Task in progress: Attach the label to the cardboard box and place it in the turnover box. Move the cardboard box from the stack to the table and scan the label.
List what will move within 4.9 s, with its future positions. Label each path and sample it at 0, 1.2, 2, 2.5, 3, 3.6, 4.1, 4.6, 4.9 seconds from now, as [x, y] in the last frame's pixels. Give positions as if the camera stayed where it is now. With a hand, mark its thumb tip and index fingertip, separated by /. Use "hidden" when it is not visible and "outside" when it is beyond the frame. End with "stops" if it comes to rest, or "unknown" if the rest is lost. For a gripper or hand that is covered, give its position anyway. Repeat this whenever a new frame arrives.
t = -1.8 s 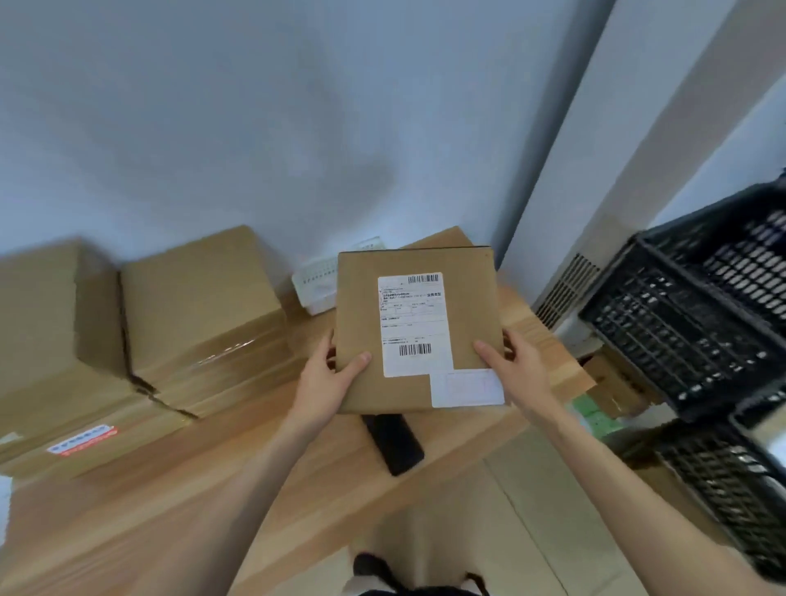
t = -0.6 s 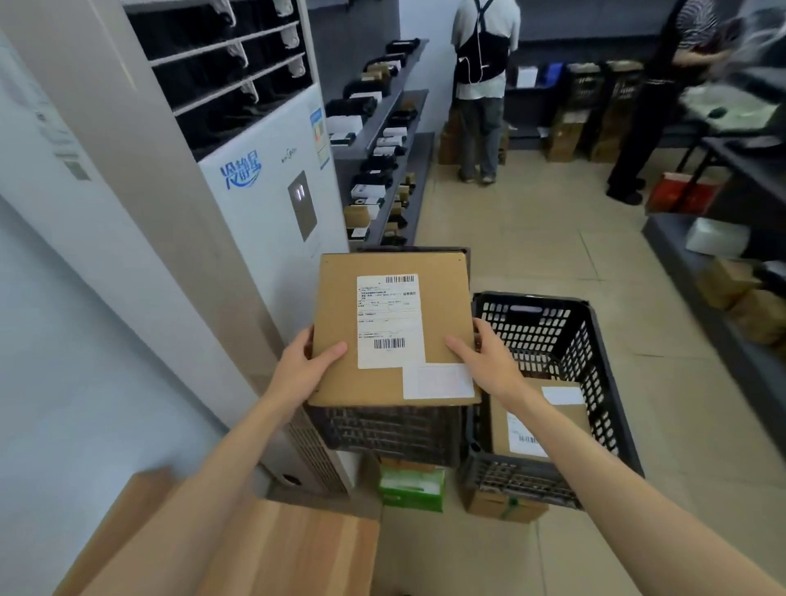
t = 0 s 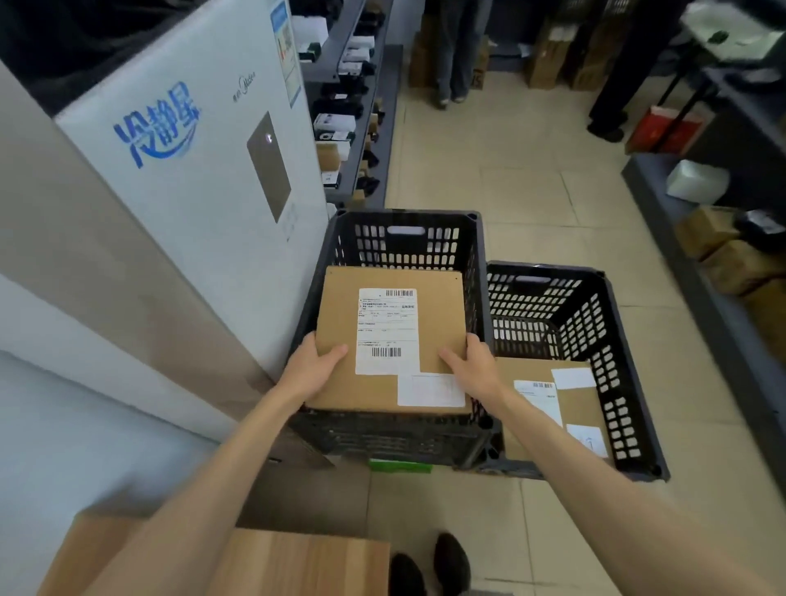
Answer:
cardboard box with white corner sticker: [391, 340] [394, 378] [394, 378] hidden hidden hidden hidden hidden hidden
left hand: [347, 342]/[329, 333] [366, 331]/[352, 324] outside unknown
right hand: [441, 349]/[455, 341] [412, 330]/[417, 316] outside unknown

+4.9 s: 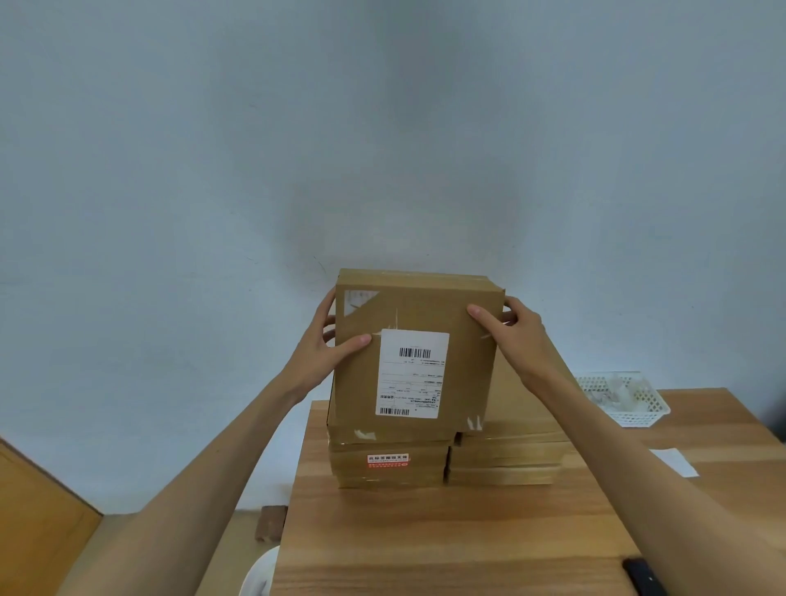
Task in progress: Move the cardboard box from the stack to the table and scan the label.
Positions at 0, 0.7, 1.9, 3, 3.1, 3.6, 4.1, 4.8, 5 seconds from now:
cardboard box with torn triangular patch: [415, 356] [414, 408] [503, 472] [539, 572] stops
black handheld scanner phone: [646, 581] [646, 581] [646, 581] [646, 581] [646, 581] outside outside outside outside
left hand: [370, 334]/[340, 288] [423, 336]/[428, 298] [469, 466]/[421, 423] [511, 576]/[476, 540] stops
right hand: [473, 305]/[481, 298] [445, 349]/[453, 305] [580, 483]/[583, 456] [592, 564]/[597, 559] [607, 556]/[610, 560] outside [645, 591]/outside [616, 588]/[664, 595] [625, 592]/outside

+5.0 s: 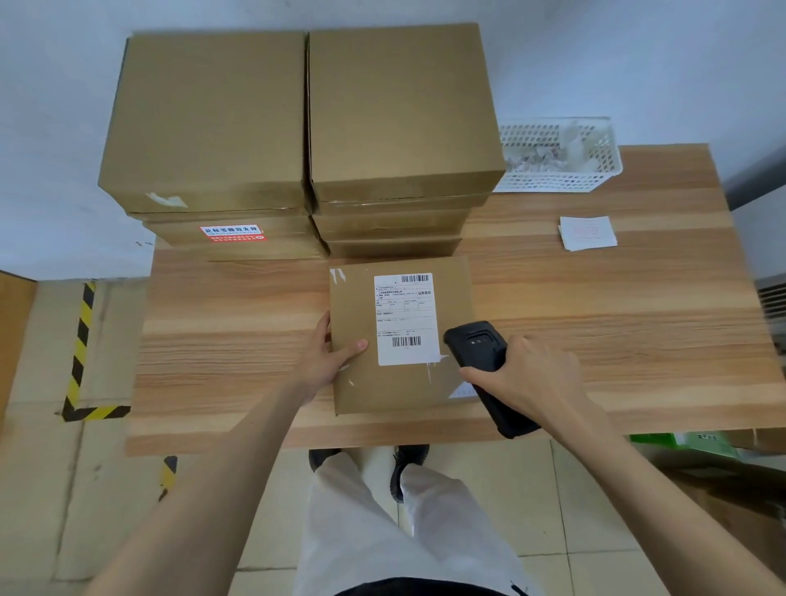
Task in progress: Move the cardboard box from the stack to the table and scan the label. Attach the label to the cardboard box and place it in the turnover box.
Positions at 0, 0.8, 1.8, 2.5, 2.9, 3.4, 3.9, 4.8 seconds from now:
black handheld scanner phone: [491, 377] [518, 363] stops
white label with red stamp: [587, 232] [587, 232] [589, 229] [585, 227] [595, 205] [688, 168] outside outside
left hand: [366, 343]/[343, 310] [362, 333]/[328, 297] [569, 226]/[558, 219] [570, 217]/[563, 224] [578, 198]/[575, 212] [650, 162]/[645, 187] outside/[785, 147] outside
right hand: [467, 364]/[515, 369] [497, 339]/[540, 346] [609, 229]/[607, 215] [603, 229]/[602, 214] [607, 212]/[609, 212] [722, 195]/[715, 201] outside outside

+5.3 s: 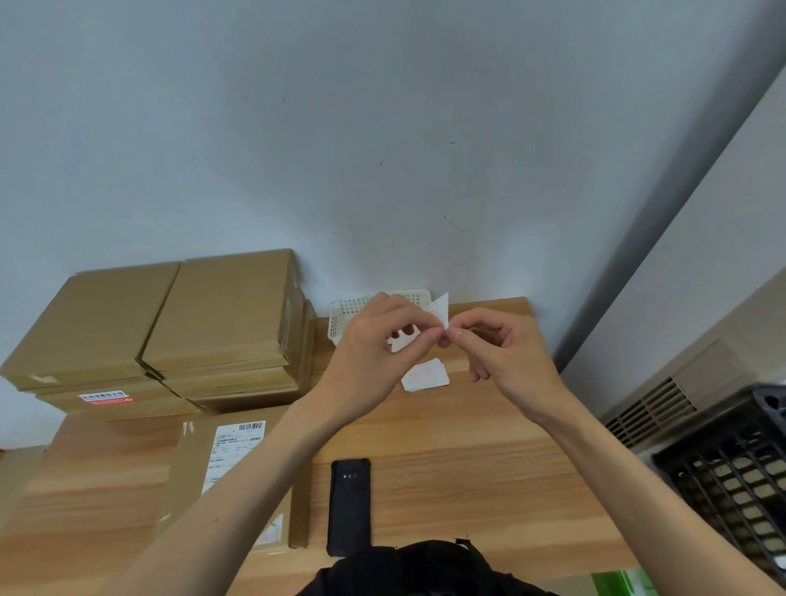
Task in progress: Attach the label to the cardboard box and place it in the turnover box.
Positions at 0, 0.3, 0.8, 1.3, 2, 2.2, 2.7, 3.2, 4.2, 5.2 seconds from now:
white label with red stamp: [426, 320] [439, 327] [437, 321] [415, 309] [413, 317] [416, 319] [416, 321] [419, 321] [417, 324] [348, 319]
left hand: [436, 331]/[442, 331] [433, 328]/[438, 329] [432, 323]/[438, 325] [415, 295]/[422, 296] [415, 301]/[419, 305] [420, 304]/[424, 308] [423, 304]/[426, 308] [438, 305]/[433, 319] [418, 302]/[426, 317] [334, 309]/[340, 321]
right hand: [452, 330]/[444, 336] [448, 328]/[438, 336] [441, 323]/[432, 332] [436, 306]/[429, 315] [447, 303]/[446, 316] [449, 309]/[446, 320] [449, 307]/[441, 321] [443, 306]/[439, 317] [432, 305]/[425, 317] [446, 295]/[441, 302]

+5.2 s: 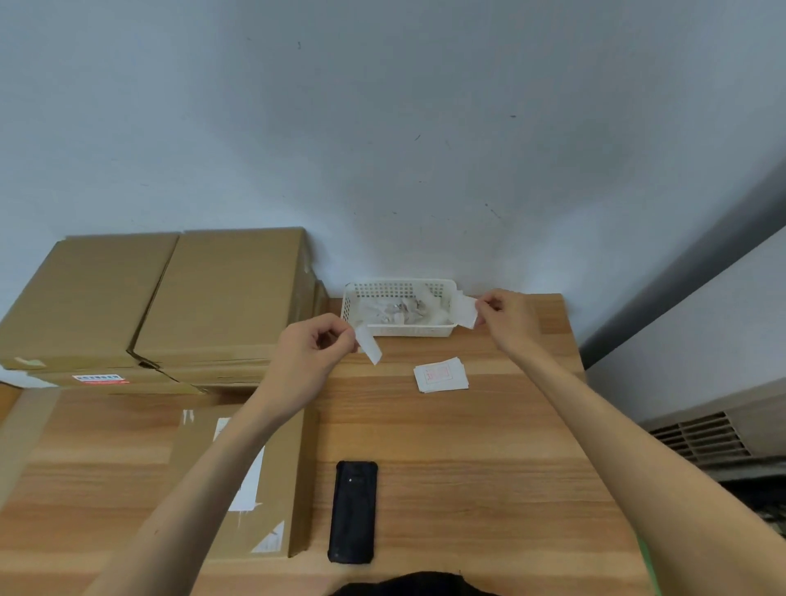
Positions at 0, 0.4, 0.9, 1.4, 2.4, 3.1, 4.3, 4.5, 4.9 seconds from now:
cardboard box with torn triangular patch: [239, 479] [239, 479] [239, 479] [239, 479] [239, 479] [239, 479] [241, 473] [245, 474] [320, 482]
white label with red stamp: [367, 344] [378, 345] [361, 340] [367, 357] [231, 472] [213, 534] [221, 530] [223, 530] [278, 555]
white label backing paper: [463, 308] [435, 301] [415, 296] stops
left hand: [351, 331]/[358, 347] [361, 337]/[366, 350] [349, 330]/[355, 342] [355, 352]/[363, 361] [205, 473]/[201, 483] [187, 529]/[181, 535] [172, 499]/[164, 482] [185, 493]/[188, 483] [248, 493]/[249, 474]
right hand: [482, 305]/[475, 314] [441, 293]/[434, 304] [426, 289]/[429, 298] [362, 369]/[380, 362] [256, 467]/[252, 479] [238, 531]/[238, 545] [272, 499]/[305, 491] [277, 488]/[300, 474] [345, 534]/[379, 516]

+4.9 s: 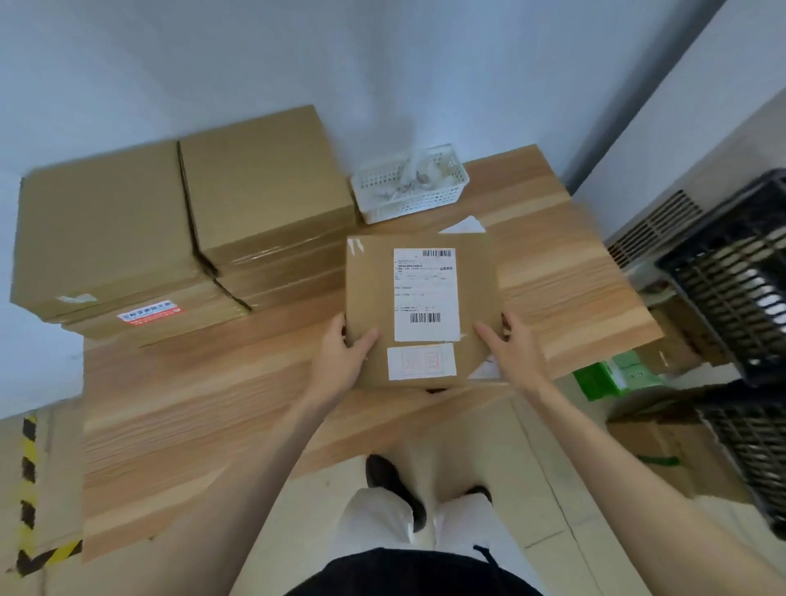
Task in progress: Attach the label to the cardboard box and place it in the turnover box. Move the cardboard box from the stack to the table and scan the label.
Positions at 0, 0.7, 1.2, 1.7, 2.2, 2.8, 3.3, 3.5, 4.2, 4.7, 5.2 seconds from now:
cardboard box with torn triangular patch: [424, 310] outside outside outside outside outside outside hidden hidden hidden hidden
white label with red stamp: [421, 361] outside outside outside outside outside outside hidden hidden hidden hidden
left hand: [375, 329]/[365, 319] outside outside outside outside outside outside outside [322, 287]/[244, 251] [226, 236]/[183, 211] [215, 253]/[191, 254]
right hand: [474, 319]/[482, 314] outside outside outside outside outside outside outside [423, 233]/[411, 193] [302, 199]/[314, 179] [317, 215]/[337, 191]

